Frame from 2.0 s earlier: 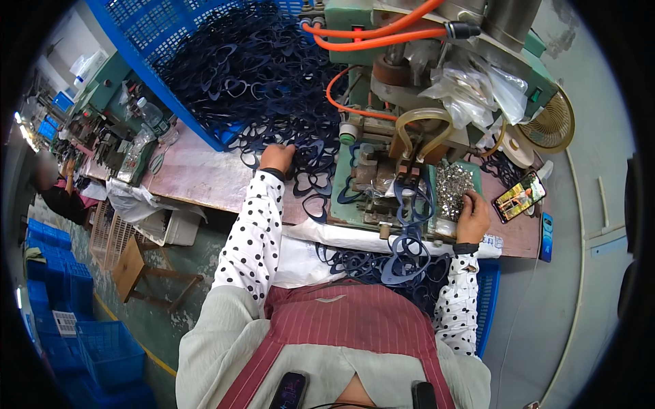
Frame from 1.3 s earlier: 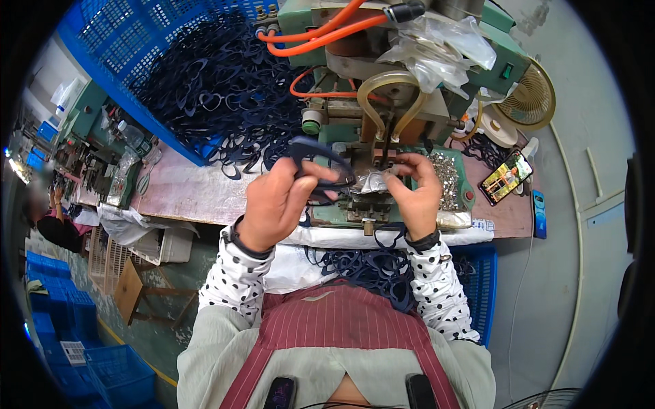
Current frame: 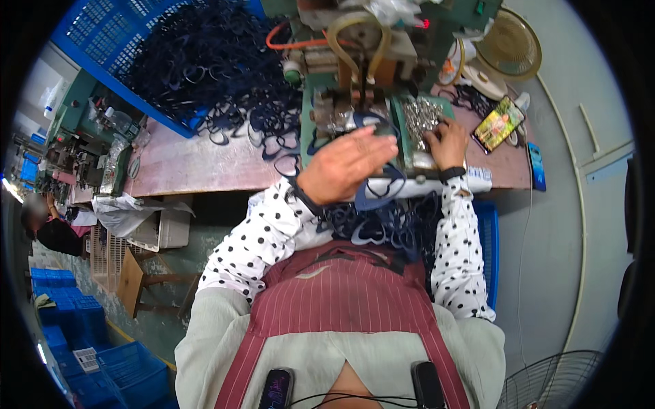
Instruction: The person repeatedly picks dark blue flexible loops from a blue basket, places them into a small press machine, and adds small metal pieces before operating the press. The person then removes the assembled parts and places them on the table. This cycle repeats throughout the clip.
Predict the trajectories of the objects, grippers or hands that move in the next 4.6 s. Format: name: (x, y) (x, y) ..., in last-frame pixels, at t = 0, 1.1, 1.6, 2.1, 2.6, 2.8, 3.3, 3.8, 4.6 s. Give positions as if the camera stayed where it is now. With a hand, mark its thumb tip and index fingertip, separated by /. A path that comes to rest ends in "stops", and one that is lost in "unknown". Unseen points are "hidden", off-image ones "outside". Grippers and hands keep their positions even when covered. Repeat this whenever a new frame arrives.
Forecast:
navy heart-shaped glasses frame: hidden hidden hidden hidden hidden hidden (257, 147) (254, 107) (219, 164)
left hand: (376, 170)/(395, 149) (333, 243)/(338, 238) (308, 240)/(315, 236) (283, 111)/(272, 90) (241, 145)/(238, 130) (228, 137)/(229, 127) (262, 130)/(254, 132) (258, 99)/(270, 87) (213, 153)/(219, 157)
right hand: (429, 134)/(435, 130) (432, 124)/(432, 122) (437, 131)/(438, 128) (436, 137)/(438, 133) (438, 134)/(440, 131) (439, 129)/(441, 126) (390, 117)/(388, 107) (371, 117)/(381, 97) (432, 212)/(439, 205)

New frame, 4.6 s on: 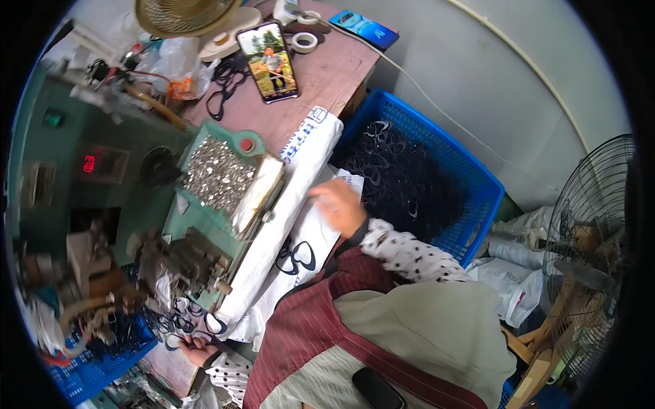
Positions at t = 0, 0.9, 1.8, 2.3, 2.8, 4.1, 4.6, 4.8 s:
navy heart-shaped glasses frame: (186, 340) (199, 349) hidden hidden hidden (266, 334) (223, 332) (214, 337)
bunch of navy glasses frames: (394, 179) (390, 171) (390, 162) (395, 177) (394, 176) hidden hidden hidden
white woven sack with blue print: (292, 240) (292, 240) (292, 240) (292, 240) (292, 240) (297, 251) (297, 241) (270, 277)
left hand: (176, 341)/(181, 337) (179, 346)/(185, 343) (175, 352)/(180, 345) (176, 361)/(182, 357) (182, 347)/(188, 341) (266, 338)/(263, 339) (220, 340)/(219, 337) (203, 339)/(189, 338)
right hand: (318, 202)/(314, 193) (370, 196)/(369, 185) (359, 169)/(361, 160) (397, 199)/(402, 190) (402, 210)/(401, 206) (386, 228)/(368, 221) (366, 218)/(371, 211) (283, 191)/(289, 179)

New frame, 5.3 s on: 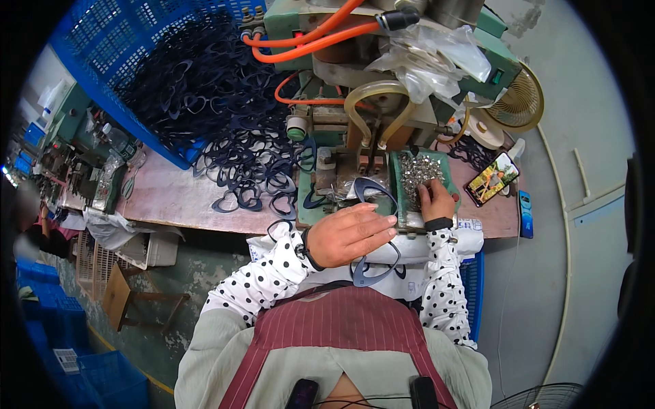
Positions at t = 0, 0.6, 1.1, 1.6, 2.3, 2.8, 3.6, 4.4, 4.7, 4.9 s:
navy heart-shaped glasses frame: hidden hidden hidden hidden hidden (242, 168) (305, 226) (368, 230) (370, 231) (364, 231)
left hand: (369, 242)/(392, 230) (370, 238)/(390, 228) (282, 192)/(287, 180) (280, 165)/(285, 155) (238, 156)/(231, 160) (253, 164)/(252, 163) (308, 207)/(310, 204) (365, 234)/(380, 223) (368, 235)/(383, 221) (357, 244)/(354, 218)
right hand: (420, 187)/(425, 188) (436, 189)/(437, 183) (477, 217)/(470, 195) (543, 179)/(552, 173) (421, 181)/(423, 177) (383, 182)/(390, 165) (362, 180)/(386, 153) (436, 183)/(441, 176) (420, 191)/(426, 188) (427, 187)/(432, 186)

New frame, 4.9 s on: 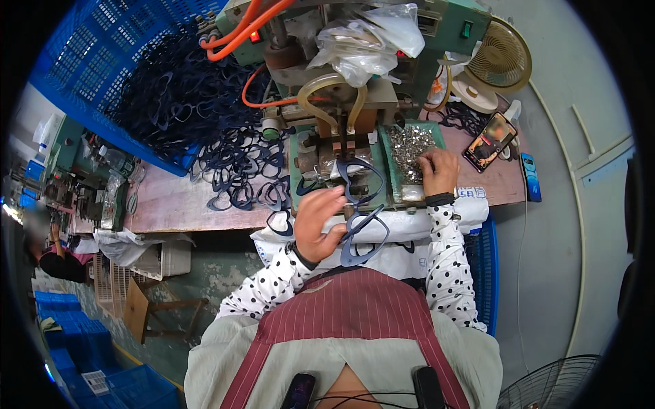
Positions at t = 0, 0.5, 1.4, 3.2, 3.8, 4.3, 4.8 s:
navy heart-shaped glasses frame: (362, 224) (352, 229) (356, 213) (363, 208) stops
navy heart-shaped glasses frame: hidden hidden hidden (224, 201) (224, 201) (231, 197) (244, 158)
left hand: (349, 224)/(342, 198) (350, 219)/(370, 232) (353, 206)/(371, 224) (359, 198)/(362, 197) (351, 206)/(358, 206) (258, 188)/(263, 197) (247, 169)/(233, 153)
right hand: (422, 158)/(426, 157) (424, 159)/(425, 154) (362, 163)/(372, 142) (432, 151)/(437, 142) (426, 154)/(430, 153) (434, 152)/(433, 151) (403, 142)/(403, 134)

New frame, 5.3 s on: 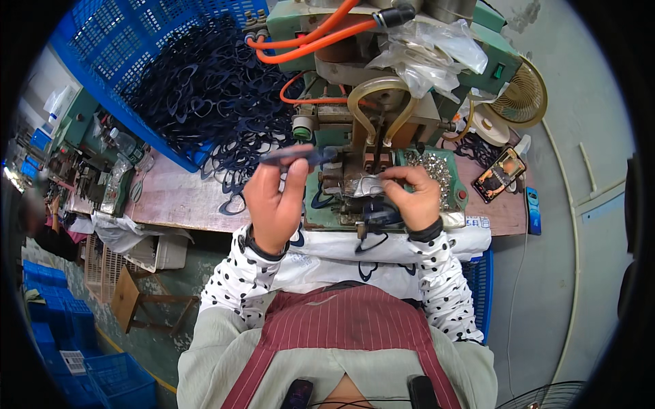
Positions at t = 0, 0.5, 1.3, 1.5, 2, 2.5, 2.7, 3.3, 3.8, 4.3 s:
navy heart-shaped glasses frame: (299, 156) (321, 219) (379, 230) (378, 232) (378, 232) (378, 232) (378, 232) hidden hidden hidden
navy heart-shaped glasses frame: hidden hidden hidden hidden (284, 183) (303, 187) (362, 198) (296, 143) (302, 127) (301, 128)
left hand: (300, 161)/(304, 150) (337, 200)/(349, 184) (378, 241)/(395, 227) (351, 235)/(355, 212) (288, 179)/(290, 176) (297, 183)/(300, 183) (365, 229)/(378, 220) (310, 151)/(315, 139) (307, 133)/(313, 126) (305, 136)/(313, 128)
right hand: (385, 185)/(383, 173) (371, 175)/(391, 153) (437, 188)/(442, 187) (442, 184)/(444, 186) (445, 185)/(448, 181) (423, 169)/(425, 163) (420, 172)/(422, 166) (373, 181)/(387, 165) (370, 179)/(389, 155) (370, 177)/(393, 152)

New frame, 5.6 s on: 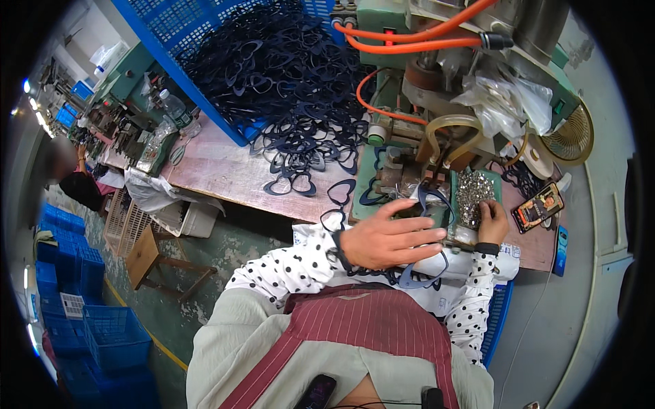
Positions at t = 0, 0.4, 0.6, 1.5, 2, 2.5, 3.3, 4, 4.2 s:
navy heart-shaped glasses frame: hidden hidden hidden (275, 140) (375, 164) (418, 255) (420, 240) (394, 225) (394, 225)
navy heart-shaped glasses frame: hidden hidden hidden hidden hidden (430, 220) (430, 256) (414, 254) (412, 255)
left hand: (415, 253)/(433, 239) (318, 148)/(305, 127) (321, 168)/(306, 139) (300, 128)/(294, 132) (382, 146)/(363, 145) (409, 260)/(428, 258) (418, 240)/(438, 234) (409, 268)/(409, 263) (405, 266)/(405, 263)
right hand: (484, 203)/(486, 204) (489, 204)/(490, 201) (492, 205)/(494, 200) (431, 186)/(447, 168) (428, 186)/(453, 164) (443, 181)/(464, 163) (469, 209)/(474, 206) (470, 206)/(473, 204) (470, 203)/(472, 201)

